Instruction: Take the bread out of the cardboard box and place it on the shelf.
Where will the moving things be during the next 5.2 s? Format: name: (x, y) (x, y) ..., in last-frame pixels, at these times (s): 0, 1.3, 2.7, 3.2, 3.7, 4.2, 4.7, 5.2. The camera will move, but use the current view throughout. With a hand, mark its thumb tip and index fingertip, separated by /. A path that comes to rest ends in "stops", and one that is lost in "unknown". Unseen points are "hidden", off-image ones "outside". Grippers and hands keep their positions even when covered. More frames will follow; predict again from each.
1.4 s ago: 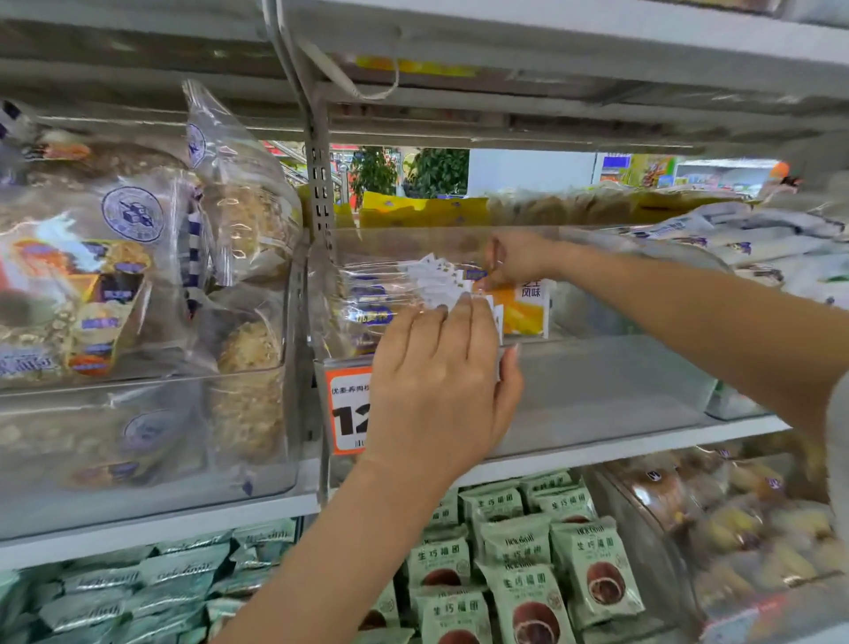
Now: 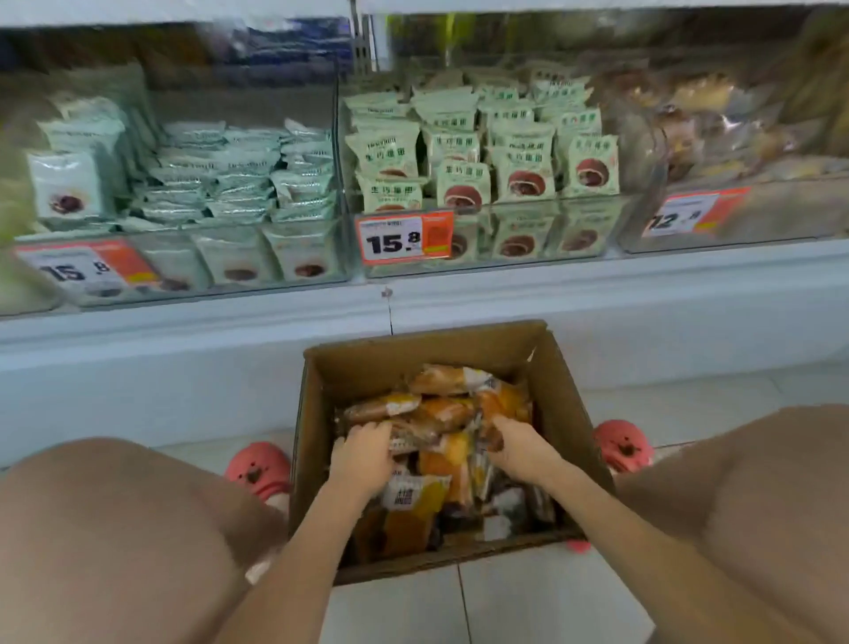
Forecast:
orange bread packet: (503, 406) (449, 416) outside outside outside stops
left hand: (391, 445)/(394, 428) (386, 362)/(388, 371) outside outside outside outside (432, 430)/(442, 401) (398, 492)/(401, 474)
right hand: (481, 443)/(480, 441) (469, 416)/(466, 397) outside outside outside outside (521, 365)/(507, 357) (463, 449)/(483, 434)

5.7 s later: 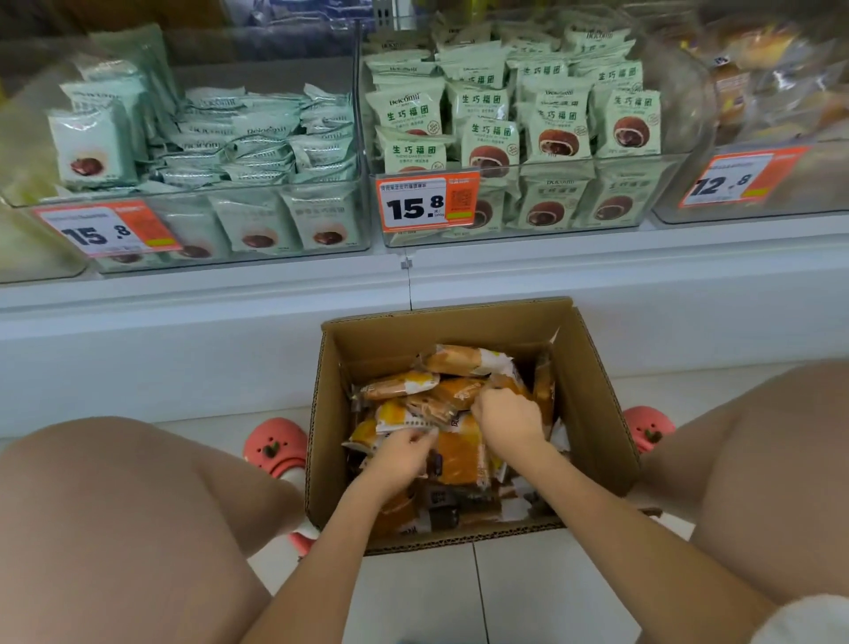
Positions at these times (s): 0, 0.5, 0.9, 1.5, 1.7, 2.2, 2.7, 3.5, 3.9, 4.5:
orange bread packet: (501, 388) (447, 423) (460, 440) (520, 246) (599, 126) outside outside outside outside outside
left hand: (439, 423)/(435, 434) (440, 433)/(438, 426) (464, 433)/(467, 411) (528, 278)/(529, 261) (566, 167)/(550, 113) unknown
right hand: (482, 399)/(485, 416) (402, 490)/(396, 480) (463, 382)/(462, 359) (534, 158)/(525, 129) (562, 81)/(558, 6) outside outside outside outside (565, 304)/(552, 293)

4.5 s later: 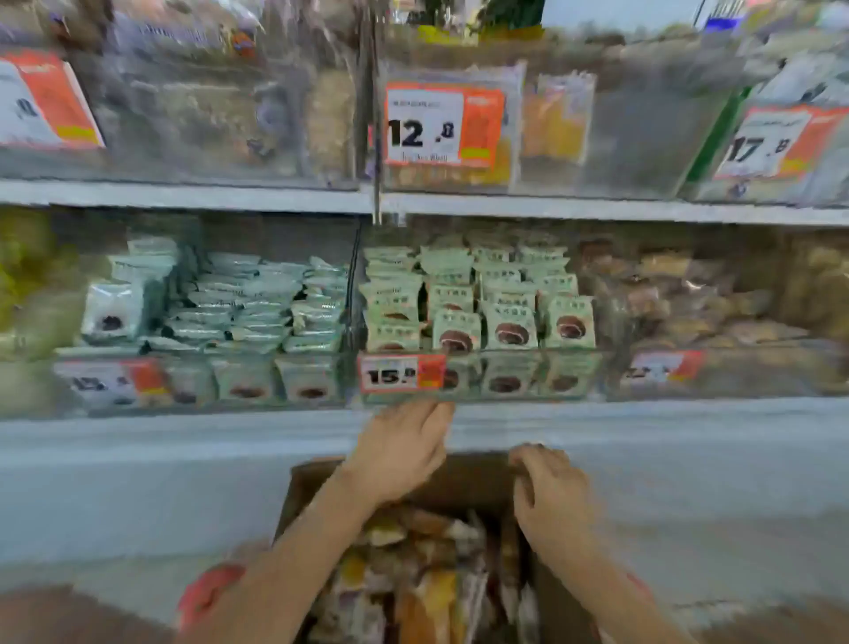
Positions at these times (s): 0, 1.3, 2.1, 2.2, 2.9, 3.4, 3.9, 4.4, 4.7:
orange bread packet: hidden (395, 528) (419, 544) (420, 542) (474, 356) outside (559, 119) (559, 108) (556, 124)
left hand: (440, 442)/(448, 414) (373, 509)/(396, 521) (395, 551)/(420, 528) (406, 559)/(425, 527) (473, 361)/(453, 316) (511, 71)/(473, 83) (498, 71)/(461, 96) (496, 72)/(461, 99) (494, 121)/(498, 63)
right hand: (520, 481)/(508, 467) (417, 606)/(383, 549) (447, 494)/(432, 503) (451, 487)/(436, 507) (477, 375)/(478, 330) outside (546, 128)/(555, 94) (553, 88)/(560, 49) (612, 81)/(578, 69)

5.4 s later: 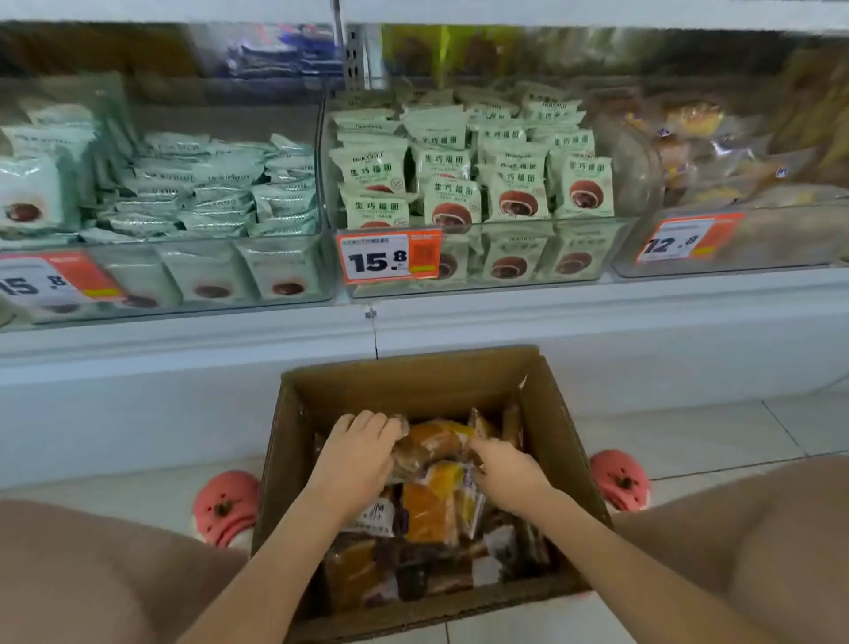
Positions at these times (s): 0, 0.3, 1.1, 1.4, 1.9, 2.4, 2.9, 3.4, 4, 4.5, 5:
orange bread packet: (434, 503) (428, 508) (445, 457) (431, 449) (423, 424) (474, 329) outside outside outside outside outside
left hand: (382, 476)/(389, 444) (380, 478)/(387, 446) (424, 463)/(427, 461) (385, 425)/(404, 435) (369, 388)/(396, 424) (404, 249)/(439, 292) outside outside outside (454, 235)/(466, 187) (363, 498)/(361, 488)
right hand: (472, 460)/(460, 446) (432, 485)/(457, 459) (467, 469)/(472, 452) (484, 439)/(466, 440) (500, 417)/(491, 403) (480, 330)/(491, 310) outside outside outside (588, 205)/(556, 196) (444, 503)/(446, 453)

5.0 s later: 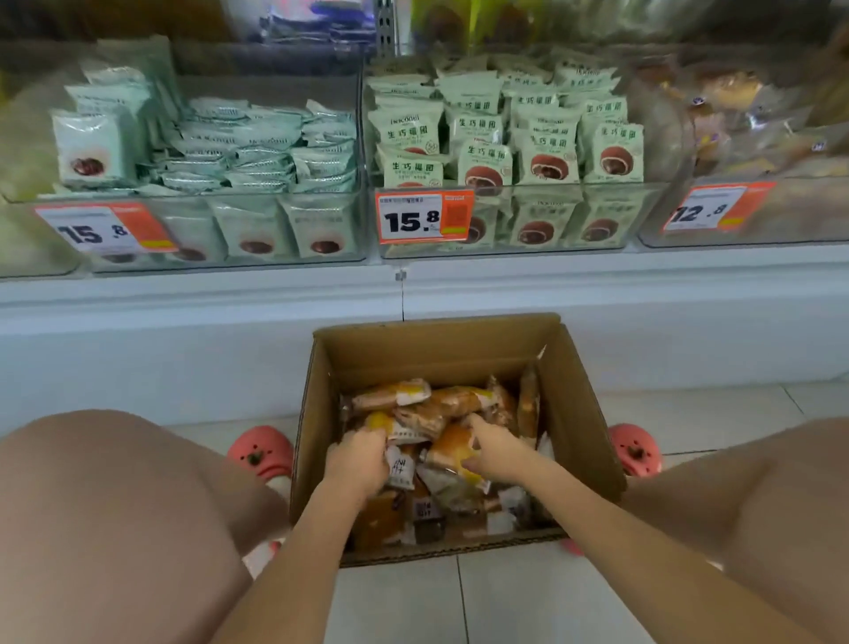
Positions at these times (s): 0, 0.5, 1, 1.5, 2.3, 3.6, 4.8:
orange bread packet: (463, 401) (460, 400) (428, 437) (460, 425) (516, 227) outside outside
left hand: (387, 448)/(385, 440) (388, 435)/(395, 442) (424, 433)/(426, 440) (449, 412)/(457, 414) (537, 229)/(525, 198) outside outside
right hand: (463, 458)/(465, 413) (452, 414)/(444, 414) (417, 496)/(396, 473) (501, 391)/(490, 402) (507, 258)/(502, 190) outside outside

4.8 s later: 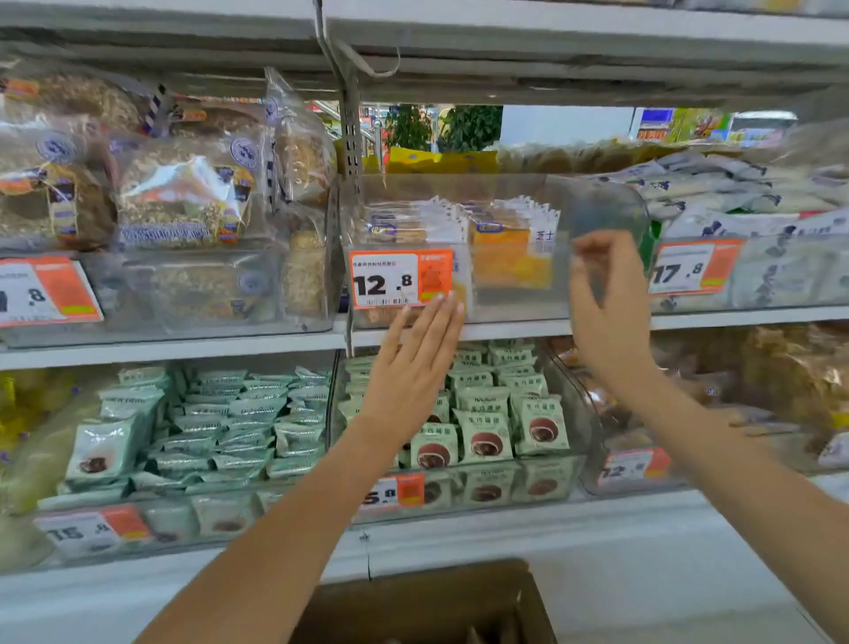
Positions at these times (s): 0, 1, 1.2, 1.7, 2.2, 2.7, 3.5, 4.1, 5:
orange bread packet: outside outside outside outside outside outside (456, 500) (548, 223) (517, 262)
left hand: (423, 348)/(449, 304) outside outside outside outside (375, 615)/(408, 600) (400, 440)/(434, 437) (416, 222)/(406, 219) (419, 257)/(408, 223)
right hand: (577, 256)/(574, 245) outside outside outside outside (509, 640)/(484, 631) (436, 520)/(439, 448) (533, 241)/(538, 208) (532, 232)/(526, 218)

